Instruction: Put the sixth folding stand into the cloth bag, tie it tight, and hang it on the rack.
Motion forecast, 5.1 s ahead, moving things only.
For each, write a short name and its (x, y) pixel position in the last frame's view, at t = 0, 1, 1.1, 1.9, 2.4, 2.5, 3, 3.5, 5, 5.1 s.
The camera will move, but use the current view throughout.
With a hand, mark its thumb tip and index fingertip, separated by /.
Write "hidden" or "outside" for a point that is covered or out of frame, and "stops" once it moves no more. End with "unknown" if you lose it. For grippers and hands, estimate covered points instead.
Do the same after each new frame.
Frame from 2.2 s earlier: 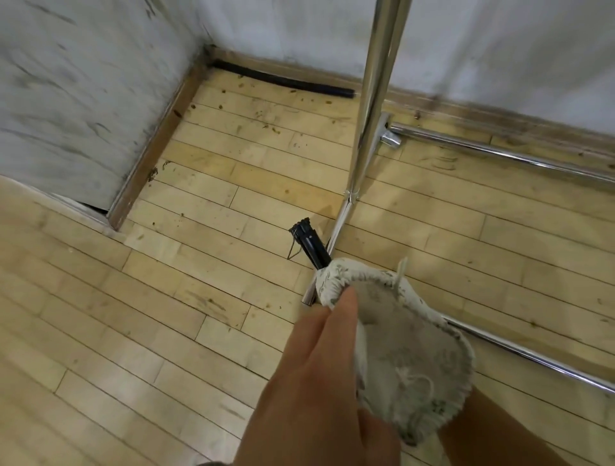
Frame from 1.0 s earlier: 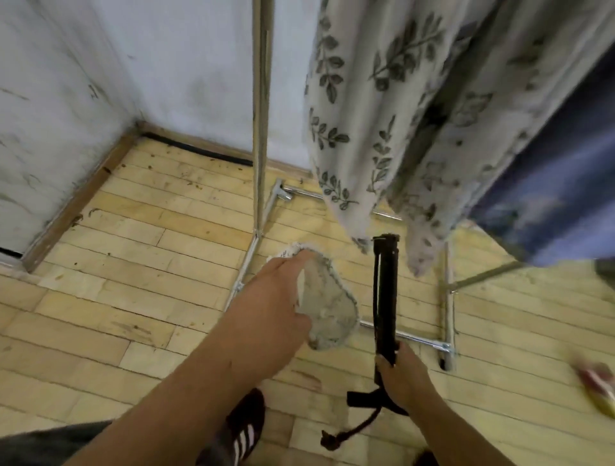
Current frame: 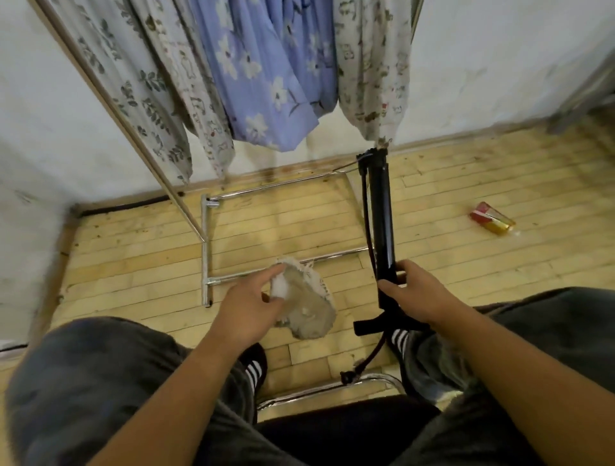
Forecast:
black hand pump with folding foot stand: (382, 235) (415, 210) (419, 211) (424, 203) (413, 242) (414, 253) (412, 278) (401, 289) (387, 272) (381, 278)
white leaf-print drawstring bag: (305, 301) (287, 325) (293, 325) (304, 313) (315, 331) (316, 333) (305, 322) (304, 324) (316, 314) (316, 313)
left hand: (282, 294)/(285, 259) (274, 338)/(271, 278) (277, 338)/(276, 279) (294, 328)/(287, 273) (300, 332)/(295, 271) (308, 334)/(297, 271) (307, 326)/(284, 265) (316, 319)/(283, 262) (308, 327)/(301, 264) (308, 326)/(299, 264)
right hand: (379, 278)/(387, 266) (384, 252)/(377, 249) (384, 252)/(377, 248) (372, 259)/(375, 239) (346, 288)/(334, 271) (343, 286)/(338, 274) (340, 313)/(328, 299) (334, 322)/(322, 308) (334, 284)/(329, 271) (332, 288)/(327, 275)

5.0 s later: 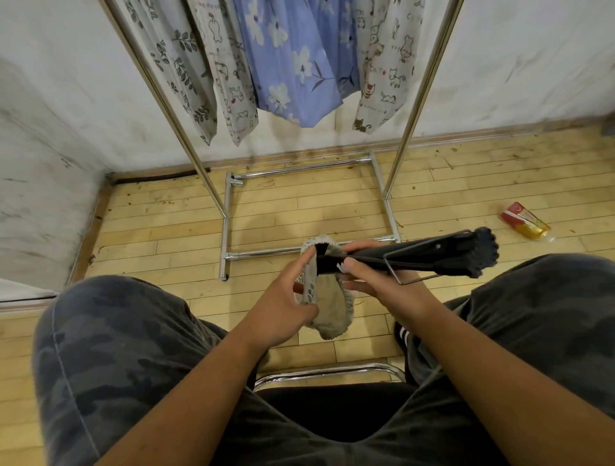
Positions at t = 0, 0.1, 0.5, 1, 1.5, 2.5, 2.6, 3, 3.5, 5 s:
black hand pump with folding foot stand: (404, 258) (396, 263) (381, 279) (371, 271) (366, 267) (352, 273) (350, 277) (355, 285) (354, 273) (363, 263)
white leaf-print drawstring bag: (327, 293) (326, 292) (332, 298) (335, 298) (339, 300) (335, 306) (336, 308) (338, 311) (341, 310) (346, 297)
left hand: (318, 304)/(316, 242) (317, 304)/(315, 243) (320, 304)/(318, 241) (325, 307)/(325, 242) (326, 308)/(327, 243) (325, 308)/(326, 244) (325, 308)/(327, 244) (330, 312)/(335, 249) (321, 292)/(314, 247) (318, 276)/(327, 280)
right hand: (348, 265)/(344, 252) (345, 269)/(341, 255) (327, 267)/(327, 258) (338, 279)/(333, 268) (342, 274)/(353, 266) (338, 284)/(342, 267) (337, 286)/(343, 270) (334, 298)/(342, 263) (344, 289)/(345, 274) (350, 274)/(358, 251)

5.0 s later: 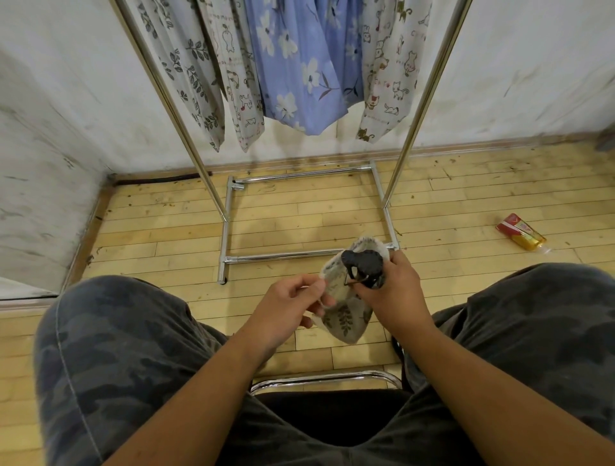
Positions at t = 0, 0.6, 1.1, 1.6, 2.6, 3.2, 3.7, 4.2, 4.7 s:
black hand pump with folding foot stand: (363, 269) (318, 289) (313, 287) (312, 286) (312, 289) (305, 292) (308, 305) (323, 303) (312, 301)
white leaf-print drawstring bag: (346, 303) (327, 308) (331, 300) (330, 301) (329, 298) (320, 305) (315, 300) (322, 283) (329, 288)
left hand: (319, 280)/(327, 285) (313, 272)/(319, 275) (311, 270)/(313, 280) (308, 269)/(311, 274) (309, 274)/(309, 278) (300, 276)/(296, 275) (302, 285)/(300, 279) (332, 310)/(312, 264) (315, 312)/(305, 258)
right hand: (350, 279)/(359, 257) (337, 298)/(328, 265) (358, 281)/(356, 255) (362, 281)/(343, 278) (352, 277)/(348, 277) (351, 277)/(347, 274) (341, 286)/(338, 282) (341, 282)/(336, 279) (346, 279)/(339, 276)

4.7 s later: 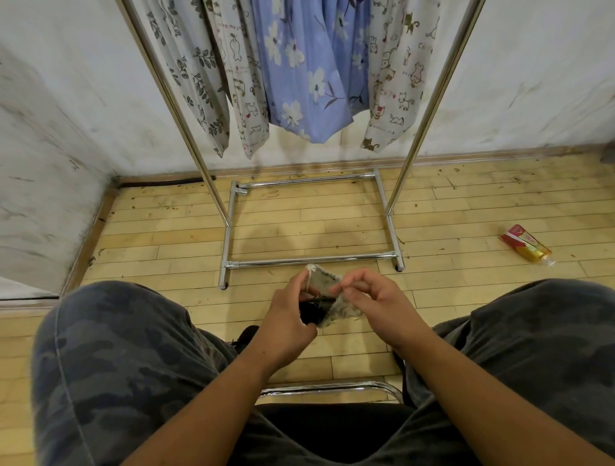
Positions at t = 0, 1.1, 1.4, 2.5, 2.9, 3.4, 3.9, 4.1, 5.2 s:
white leaf-print drawstring bag: (331, 298) (321, 313) (325, 319) (335, 318) (329, 331) (340, 310) (326, 341) (323, 339) (328, 329)
left hand: (316, 322)/(307, 267) (325, 317)/(310, 274) (334, 310)/(324, 283) (325, 296)/(327, 302) (330, 299)/(334, 303) (340, 305)/(344, 308) (331, 299)/(341, 301) (329, 298)/(335, 297) (330, 309)/(327, 285)
right hand: (349, 290)/(341, 287) (338, 293)/(330, 293) (333, 300)/(319, 298) (323, 324)/(323, 302) (330, 325)/(329, 315) (334, 316)/(331, 308) (333, 306)/(326, 295) (335, 299)/(327, 301) (322, 289)/(313, 302)

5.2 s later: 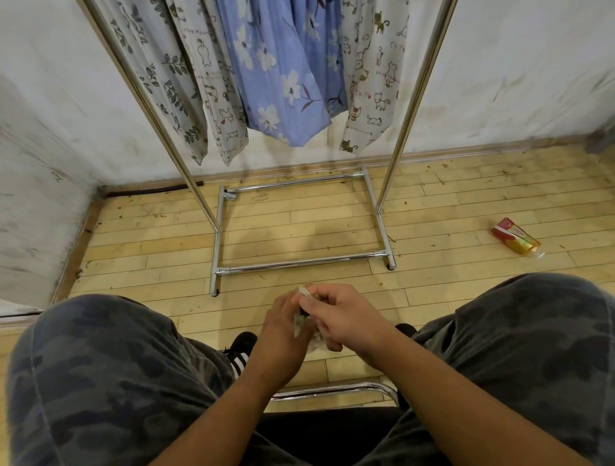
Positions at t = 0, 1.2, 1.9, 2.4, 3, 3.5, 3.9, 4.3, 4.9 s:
black hand pump with folding foot stand: hidden hidden (295, 312) (300, 314) (318, 311) (308, 311) hidden hidden hidden
white leaf-print drawstring bag: (313, 335) hidden (312, 335) (304, 322) (314, 320) (310, 327) (308, 329) (304, 336) (297, 346)
left hand: (315, 315)/(312, 290) (302, 297)/(308, 300) (312, 310)/(313, 294) (325, 318)/(304, 293) (328, 315)/(318, 284) (329, 311)/(328, 286) (309, 293)/(322, 288) (310, 301)/(320, 314) (300, 292)/(305, 294)
right hand: (305, 296)/(296, 309) (282, 290)/(270, 311) (298, 280)/(289, 303) (314, 298)/(306, 312) (323, 293)/(318, 306) (291, 271)/(303, 307) (279, 277)/(313, 302) (276, 289)/(300, 317) (277, 281)/(285, 306)

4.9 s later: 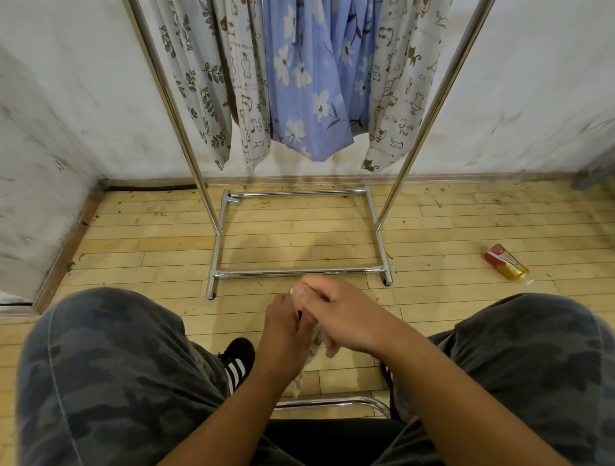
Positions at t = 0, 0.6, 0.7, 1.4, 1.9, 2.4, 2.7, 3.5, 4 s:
black hand pump with folding foot stand: hidden hidden hidden (329, 313) (343, 278) (382, 205) (406, 153) outside outside
white leaf-print drawstring bag: (310, 351) (316, 347) (318, 346) (326, 340) (331, 317) (377, 254) (396, 215) (477, 99) (536, 2)
left hand: (313, 298)/(316, 301) (327, 312)/(314, 314) (329, 322)/(316, 325) (329, 285)/(341, 288) (349, 246)/(351, 263) (388, 163)/(383, 181) (422, 94)/(424, 116) outside outside
right hand: (299, 285)/(304, 310) (289, 292)/(296, 319) (293, 294)/(296, 320) (319, 279)/(337, 310) (352, 241)/(354, 259) (402, 157)/(395, 171) (427, 87)/(412, 112) outside outside

